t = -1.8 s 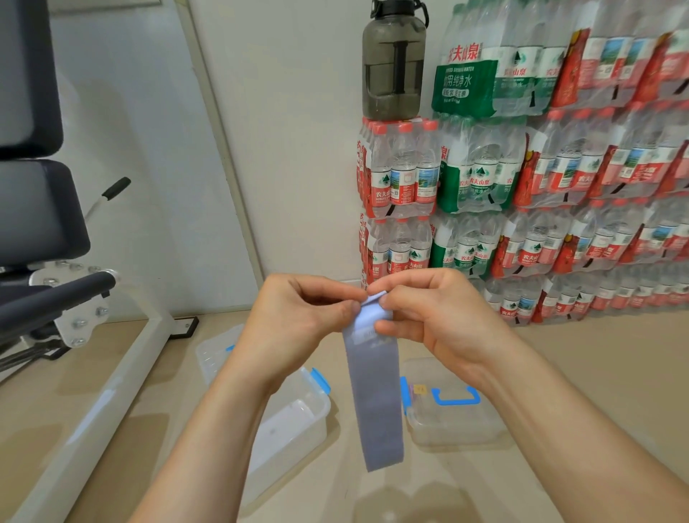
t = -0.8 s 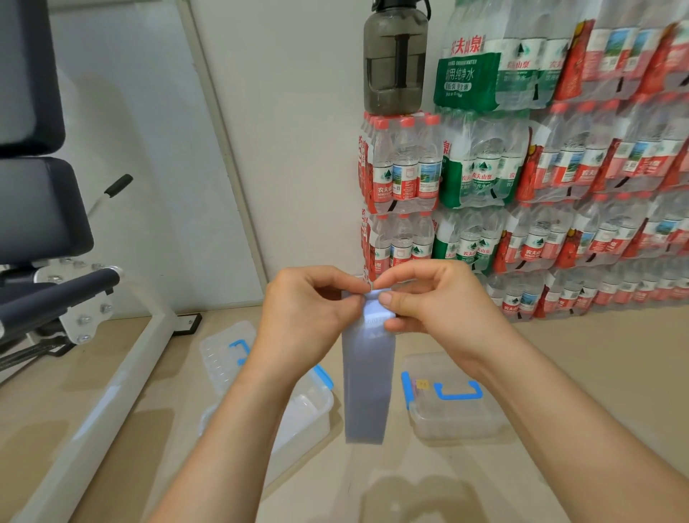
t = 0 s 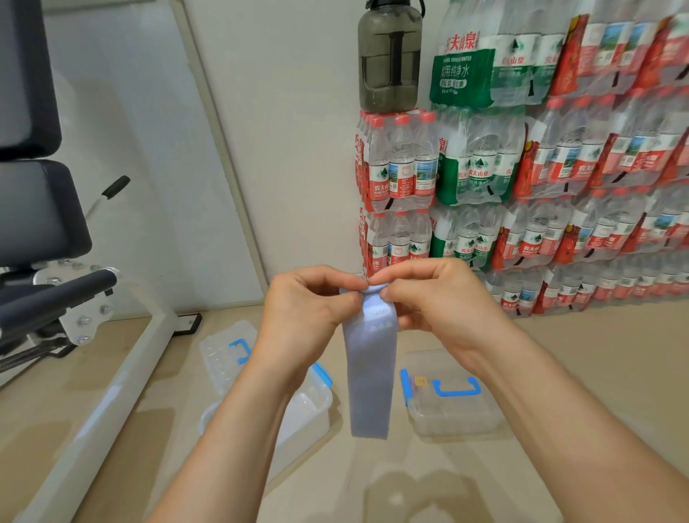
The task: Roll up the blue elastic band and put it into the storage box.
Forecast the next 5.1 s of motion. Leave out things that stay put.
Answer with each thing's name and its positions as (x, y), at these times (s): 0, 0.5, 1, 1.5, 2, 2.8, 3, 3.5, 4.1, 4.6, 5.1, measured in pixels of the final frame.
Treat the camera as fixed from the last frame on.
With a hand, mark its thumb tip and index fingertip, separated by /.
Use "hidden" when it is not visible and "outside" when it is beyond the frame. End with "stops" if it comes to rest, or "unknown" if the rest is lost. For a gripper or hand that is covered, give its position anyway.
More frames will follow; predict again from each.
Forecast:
light blue elastic band: (370, 361) (378, 352) (362, 361) (372, 353) (375, 361) (359, 360) (350, 361) (364, 361) (377, 341) (369, 349) (368, 344)
left hand: (355, 300)/(371, 289) (369, 289)/(368, 277) (361, 289)/(357, 277) (361, 296)/(368, 284) (364, 295)/(371, 281) (350, 297)/(363, 287) (346, 298)/(363, 289) (359, 291)/(361, 285) (369, 299)/(345, 279) (365, 297)/(362, 292) (357, 284)/(362, 281)
right hand: (384, 299)/(366, 285) (375, 292)/(369, 279) (372, 282)/(366, 278) (379, 292)/(374, 281) (378, 290)/(377, 276) (372, 293)/(364, 283) (366, 295)/(359, 286) (373, 298)/(367, 287) (385, 286)/(382, 272) (389, 285)/(378, 273) (379, 291)/(367, 278)

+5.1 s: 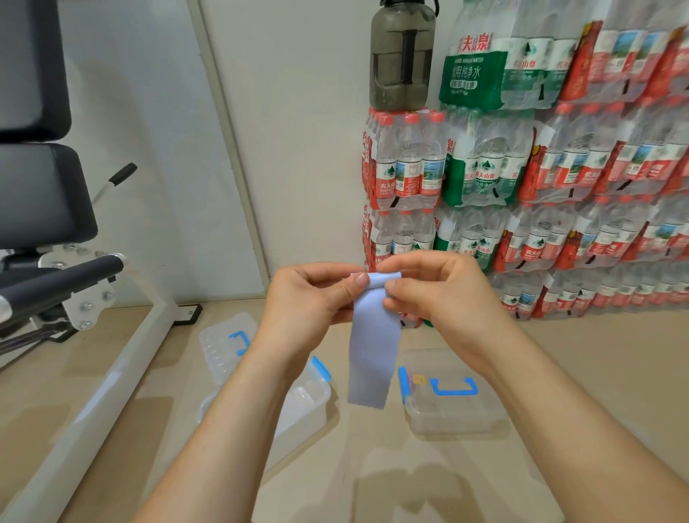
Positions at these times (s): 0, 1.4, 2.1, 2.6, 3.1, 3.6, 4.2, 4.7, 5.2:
light blue elastic band: (375, 338) (371, 335) (377, 333) (385, 334) (376, 336) (372, 333) (384, 343) (382, 359) (387, 353)
left hand: (366, 278)/(371, 275) (371, 294)/(370, 276) (366, 300)/(364, 281) (369, 268)/(381, 273) (377, 295)/(376, 276) (367, 313)/(371, 290) (377, 360)/(410, 281) (381, 390)/(406, 320) (377, 362)/(415, 294)
right hand: (387, 286)/(376, 273) (375, 284)/(374, 272) (373, 292)/(369, 283) (380, 281)/(379, 267) (380, 292)/(378, 277) (380, 311)/(372, 292) (380, 319)/(368, 288) (383, 332)/(359, 304) (377, 335)/(354, 308)

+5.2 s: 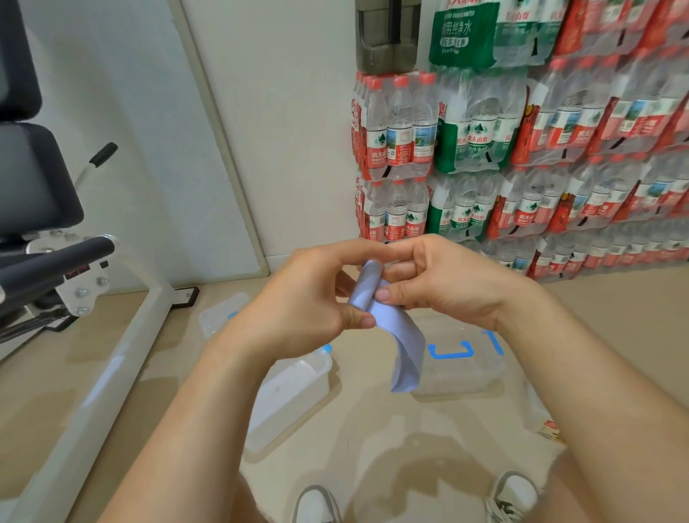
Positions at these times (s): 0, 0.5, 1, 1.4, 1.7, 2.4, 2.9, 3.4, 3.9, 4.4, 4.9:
light blue elastic band: (385, 313) (383, 315) (381, 321) (377, 305) (361, 291) (365, 295) (362, 298) (365, 290) (380, 286) (377, 284) (377, 277)
left hand: (376, 322)/(410, 252) (374, 331)/(399, 243) (366, 342)/(395, 280) (363, 280)/(365, 237) (357, 267)/(364, 267) (355, 258)/(363, 257) (364, 259)/(352, 239) (365, 261)/(367, 256) (371, 267)/(364, 255) (371, 268)/(356, 258) (376, 276)/(366, 247)
right hand: (375, 297)/(351, 273) (372, 291)/(351, 257) (365, 295)/(355, 273) (372, 273)/(364, 249) (367, 268)/(365, 251) (371, 279)/(370, 260) (369, 271)/(361, 265) (372, 276)/(366, 255) (374, 267)/(378, 251) (370, 253)/(372, 254) (377, 266)/(376, 253)

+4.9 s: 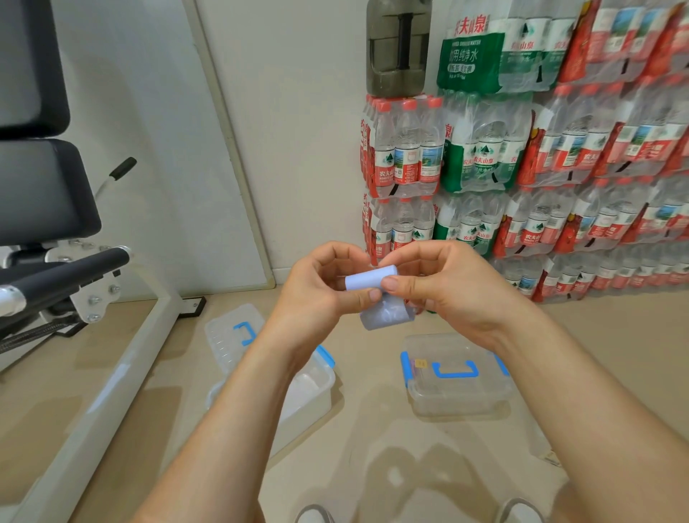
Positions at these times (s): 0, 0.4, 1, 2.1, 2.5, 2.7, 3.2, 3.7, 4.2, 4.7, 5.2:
light blue elastic band: (381, 295) (375, 298) (377, 294) (379, 271) (382, 275) (377, 287) (356, 262) (351, 268) (281, 335) (297, 347) (304, 370)
translucent storage box with blue latches: (296, 400) (296, 400) (296, 400) (296, 400) (296, 400) (296, 400) (296, 400) (296, 400) (296, 400) (296, 400) (287, 386)
left hand: (380, 294)/(371, 266) (375, 274)/(373, 272) (373, 275)/(368, 275) (383, 278)/(388, 253) (408, 295)/(393, 249) (412, 307)/(414, 256) (384, 273)/(358, 249) (355, 275)/(346, 267) (264, 343)/(271, 329) (271, 358)/(274, 342) (244, 414)/(238, 388)
right hand: (381, 285)/(381, 273) (378, 274)/(378, 271) (380, 287)/(378, 268) (383, 288)/(375, 257) (384, 281)/(395, 239) (375, 294)/(388, 241) (372, 283)/(369, 251) (361, 262)/(357, 252) (281, 318)/(279, 317) (297, 344)/(299, 340) (307, 369)/(304, 356)

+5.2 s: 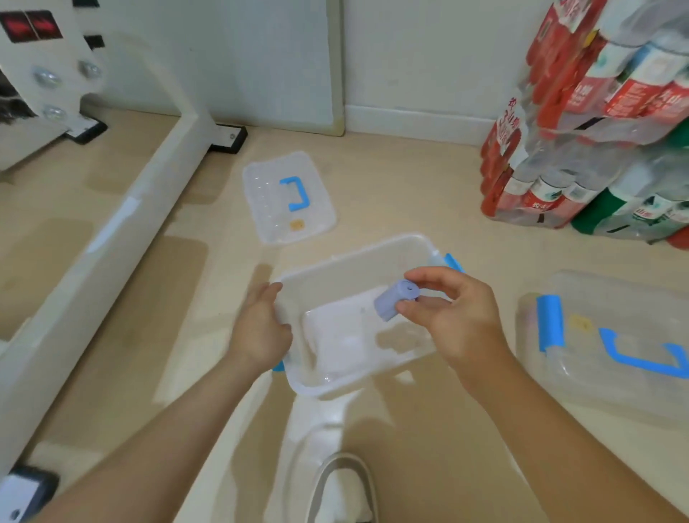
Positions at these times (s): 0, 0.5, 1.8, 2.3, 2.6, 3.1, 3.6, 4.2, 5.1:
light blue elastic band: (395, 299) (383, 323) (351, 331) (339, 331) (342, 330) (342, 330) (342, 330) (342, 330) hidden
translucent storage box with blue latches: (361, 318) (423, 366) stops
translucent box lid with blue handle: (289, 197) (289, 197) (289, 197) (289, 197) (289, 197) (289, 197) (289, 197) (284, 217) (458, 294)
left hand: (282, 324)/(278, 281) (370, 312)/(383, 298) (326, 321)/(332, 293) (319, 324)/(330, 294) (320, 323)/(331, 295) (298, 290)/(311, 274) (292, 268)/(297, 249) (291, 269)/(295, 256) (349, 284)/(325, 235)
right hand: (404, 302)/(403, 278) (386, 325)/(393, 288) (365, 338)/(355, 337) (351, 338)/(339, 345) (356, 326)/(351, 314) (360, 289)/(363, 284) (346, 256)/(351, 253) (377, 249)/(375, 246) (588, 330)/(553, 285)

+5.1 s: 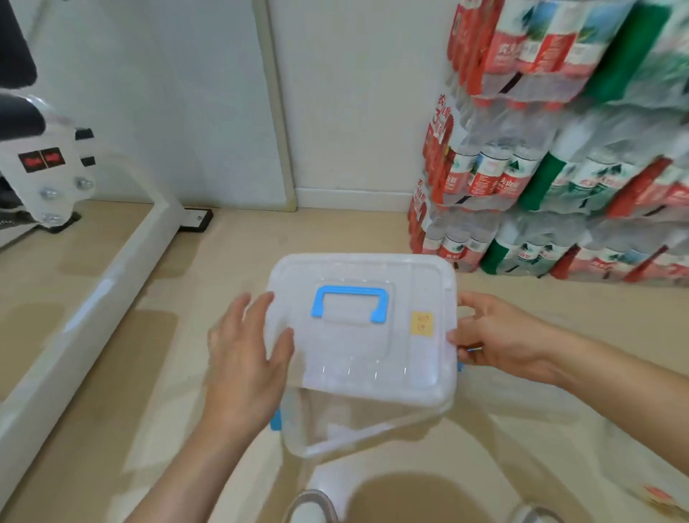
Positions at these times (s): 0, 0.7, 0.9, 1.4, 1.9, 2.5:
translucent box lid with blue handle: (361, 326) (380, 372) (376, 372) (371, 376) stops
left hand: (288, 327)/(271, 296) (307, 405)/(307, 412) (296, 400)/(294, 400) (288, 405)/(296, 406) (286, 408)/(261, 396) (284, 410)/(288, 405)
right hand: (448, 341)/(426, 314) (441, 355)/(433, 352) (428, 359)/(423, 353) (435, 352)/(432, 360) (432, 350)/(445, 341) (422, 363)/(434, 357)

